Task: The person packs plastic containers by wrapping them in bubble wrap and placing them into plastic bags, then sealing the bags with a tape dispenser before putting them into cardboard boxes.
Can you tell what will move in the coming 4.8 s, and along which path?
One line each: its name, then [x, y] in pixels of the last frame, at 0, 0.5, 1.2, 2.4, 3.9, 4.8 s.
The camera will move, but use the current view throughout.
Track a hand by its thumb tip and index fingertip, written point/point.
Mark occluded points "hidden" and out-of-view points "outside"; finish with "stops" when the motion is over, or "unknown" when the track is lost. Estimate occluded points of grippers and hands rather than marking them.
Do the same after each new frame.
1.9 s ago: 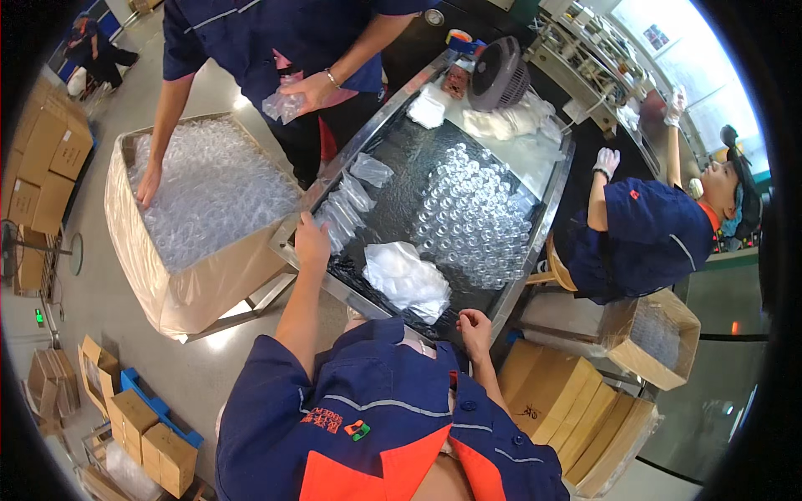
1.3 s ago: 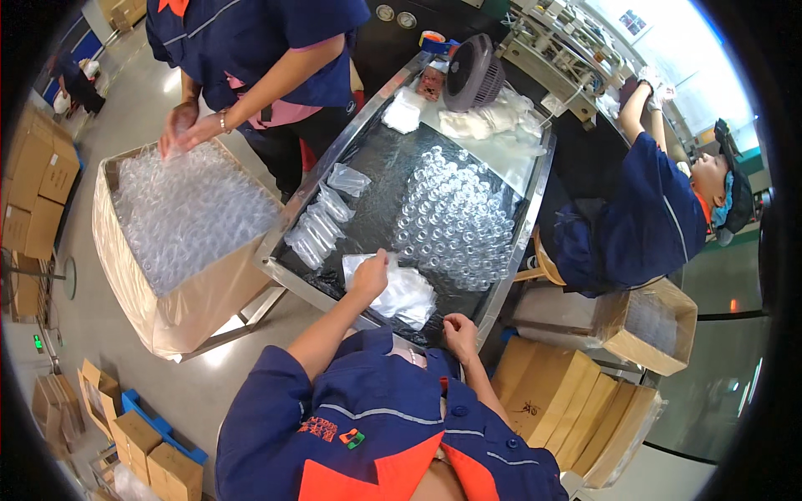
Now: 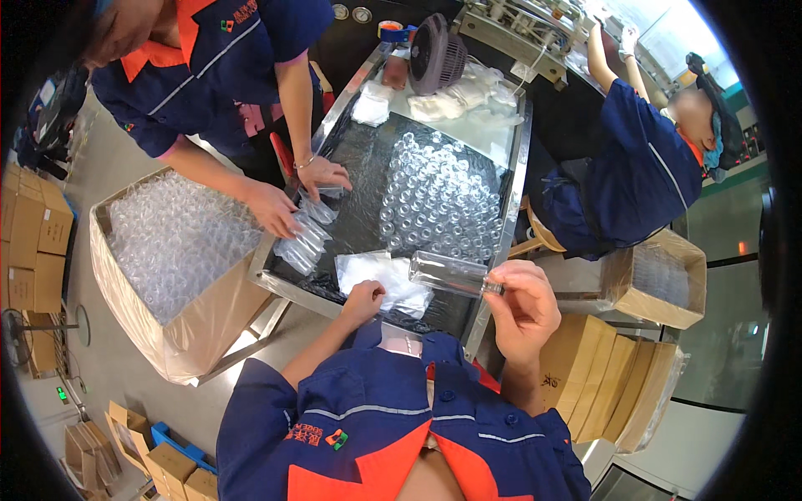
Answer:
clear plastic bottle: [451, 274] [470, 285] [474, 276] [399, 287] [295, 256] [301, 248]
small clear plastic bag: hidden hidden hidden [393, 286] [295, 256] [301, 248]
left hand: [382, 296]/[382, 293] [381, 296]/[382, 292] [375, 291]/[375, 287] [395, 286]/[402, 271] [315, 264]/[310, 241] [377, 295]/[372, 289]
right hand: [485, 296]/[503, 277] [501, 306]/[525, 296] [486, 283]/[478, 259] [420, 294]/[418, 288] [454, 315]/[453, 312] [597, 241]/[621, 230]

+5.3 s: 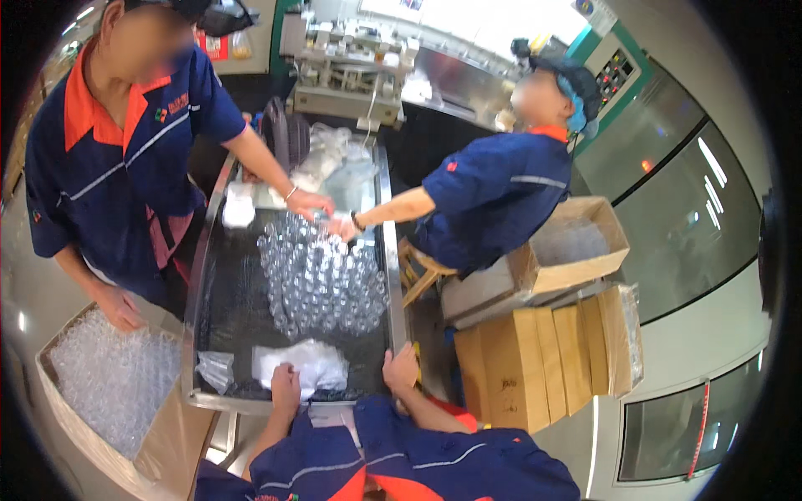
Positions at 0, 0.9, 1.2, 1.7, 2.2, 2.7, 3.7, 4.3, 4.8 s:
clear plastic bottle: hidden hidden hidden [381, 336] [353, 336] [339, 350] [303, 364] [303, 367] [315, 365]
small clear plastic bag: hidden hidden hidden hidden hidden hidden [291, 365] [300, 366] [311, 365]
left hand: [297, 373]/[292, 367] [299, 374]/[294, 371] [299, 376]/[296, 374] [304, 370]/[301, 367] [303, 371]/[300, 368] [299, 373]/[297, 368] [293, 365]/[288, 357] [310, 366]/[306, 352] [305, 369]/[299, 354]
right hand: [394, 349]/[408, 347] [386, 335]/[399, 319] [374, 320]/[377, 312] [394, 332]/[397, 326] [386, 340]/[388, 322] [377, 353]/[384, 336] [323, 360]/[316, 356] [316, 361]/[310, 360] [333, 363]/[334, 359]

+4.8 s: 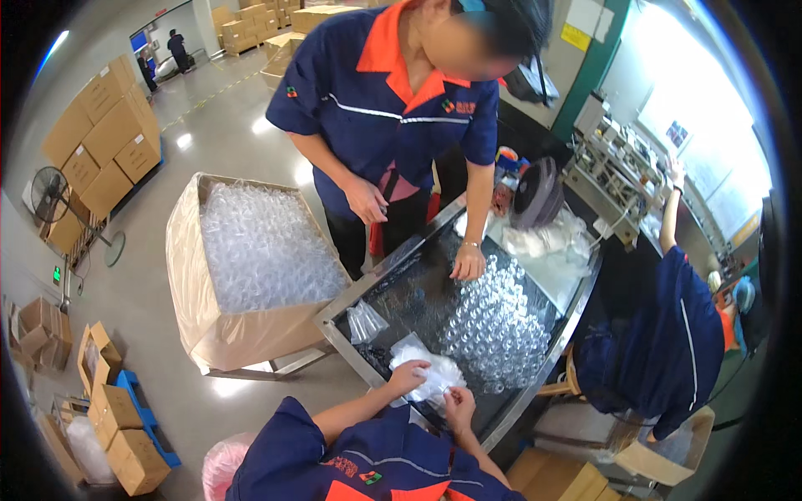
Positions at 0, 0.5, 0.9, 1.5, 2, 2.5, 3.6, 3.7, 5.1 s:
clear plastic bottle: [434, 383] [442, 374] [388, 303] [378, 312] stops
clear plastic bottle: hidden hidden hidden hidden [486, 399] [472, 384] [437, 372] [437, 370] [445, 379]
small clear plastic bag: [431, 381] [442, 374] [388, 303] [378, 312] stops
small clear plastic bag: hidden hidden hidden hidden hidden hidden [428, 368] [429, 367] [445, 379]
left hand: [424, 380]/[429, 365] [444, 394]/[455, 353] [393, 305]/[384, 297] [416, 346]/[416, 334] [423, 370]/[419, 358] [415, 371]/[413, 367] [430, 376]/[432, 365] [431, 376]/[433, 365] [446, 391]/[460, 361]
right hand: [447, 393]/[451, 390] [452, 383]/[456, 377] [466, 386]/[470, 375] [500, 387]/[507, 378] [497, 405]/[502, 398] [490, 400]/[502, 383] [453, 379]/[449, 378] [451, 380]/[448, 379] [452, 392]/[456, 385]

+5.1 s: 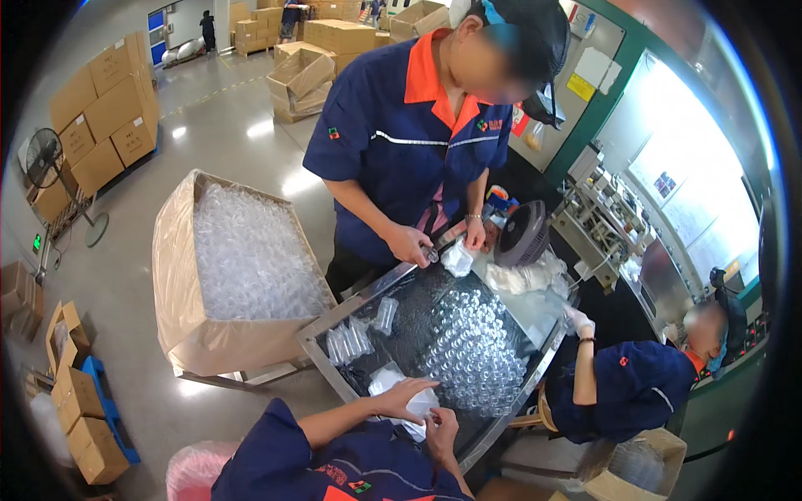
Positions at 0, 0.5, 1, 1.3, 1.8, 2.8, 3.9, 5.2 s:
clear plastic bottle: [422, 403] [368, 335] hidden hidden hidden hidden hidden hidden
clear plastic bottle: hidden hidden hidden hidden hidden hidden [463, 402] [493, 398]
small clear plastic bag: [422, 403] [368, 335] hidden hidden hidden hidden hidden hidden
left hand: [423, 415]/[438, 386] [387, 334]/[379, 320] [386, 342]/[382, 332] [411, 406]/[413, 398] [403, 408]/[399, 398] [402, 402]/[403, 397] [400, 404]/[403, 400] [437, 386]/[442, 381]
right hand: [428, 416]/[433, 410] [445, 443]/[448, 441] [437, 455]/[440, 453] [438, 452]/[442, 452] [439, 453]/[443, 453] [466, 420]/[469, 417] [473, 418]/[478, 413] [511, 419]/[523, 409]

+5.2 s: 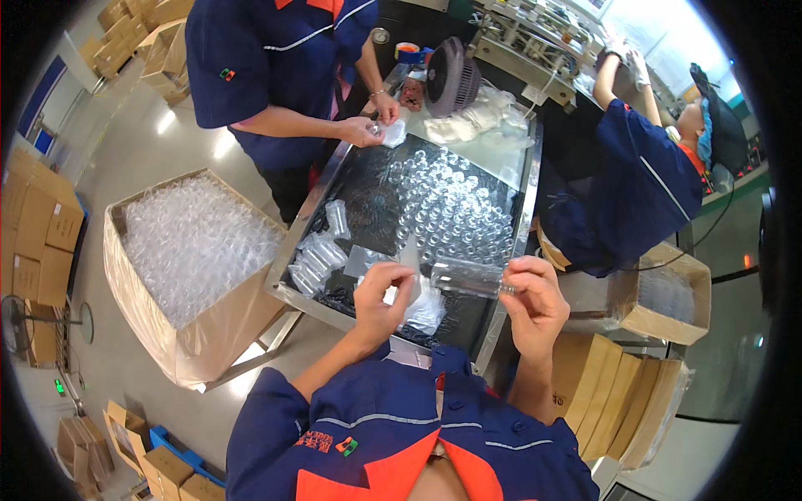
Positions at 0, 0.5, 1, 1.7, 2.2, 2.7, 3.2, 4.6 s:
clear plastic bottle: [470, 277] [471, 302] [387, 307] [416, 309] [449, 293] [439, 298] [451, 308] [347, 223]
small clear plastic bag: [409, 266] [411, 281] [367, 308] [401, 290] [444, 285] [435, 295] [451, 308] [347, 223]
left hand: [408, 280]/[410, 273] [407, 288]/[402, 280] [386, 331]/[367, 320] [381, 297]/[377, 287] [401, 300]/[400, 272] [393, 309]/[399, 288] [419, 328]/[424, 311] [362, 242]/[353, 233]
right hand: [503, 295]/[511, 280] [507, 314]/[515, 308] [456, 270]/[448, 244] [423, 309]/[416, 303] [462, 295]/[458, 295] [442, 314]/[447, 308] [433, 332]/[437, 316] [466, 337]/[468, 336]

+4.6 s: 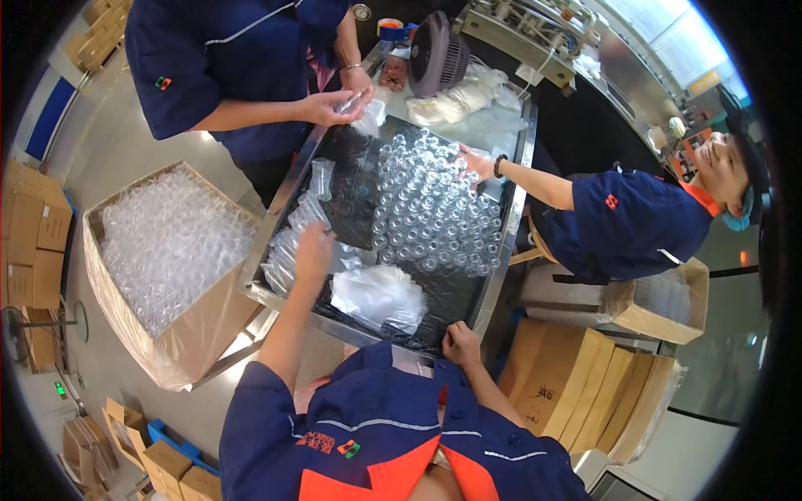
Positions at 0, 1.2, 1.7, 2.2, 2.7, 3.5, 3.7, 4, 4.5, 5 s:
clear plastic bottle: hidden [439, 285] [429, 313] [456, 326] [515, 326] [413, 300] [424, 293] [412, 294] [422, 311] [343, 261]
small clear plastic bag: hidden hidden hidden hidden hidden [400, 300] [408, 287] [407, 294] [422, 311] [343, 261]
left hand: [335, 238]/[324, 228] [366, 293]/[363, 287] [368, 305]/[370, 303] [372, 306]/[373, 302] [371, 307]/[371, 303] [416, 300]/[416, 280] [412, 300]/[415, 277] [404, 300]/[407, 279] [415, 319]/[425, 297] [352, 269]/[345, 253]
right hand: [449, 335]/[451, 334] [462, 303]/[470, 287] [471, 330]/[478, 327] [501, 336]/[513, 340] [505, 338]/[511, 308] [441, 301]/[436, 298] [451, 295]/[448, 295] [446, 302]/[449, 295] [430, 318]/[429, 305] [440, 297]/[440, 287]

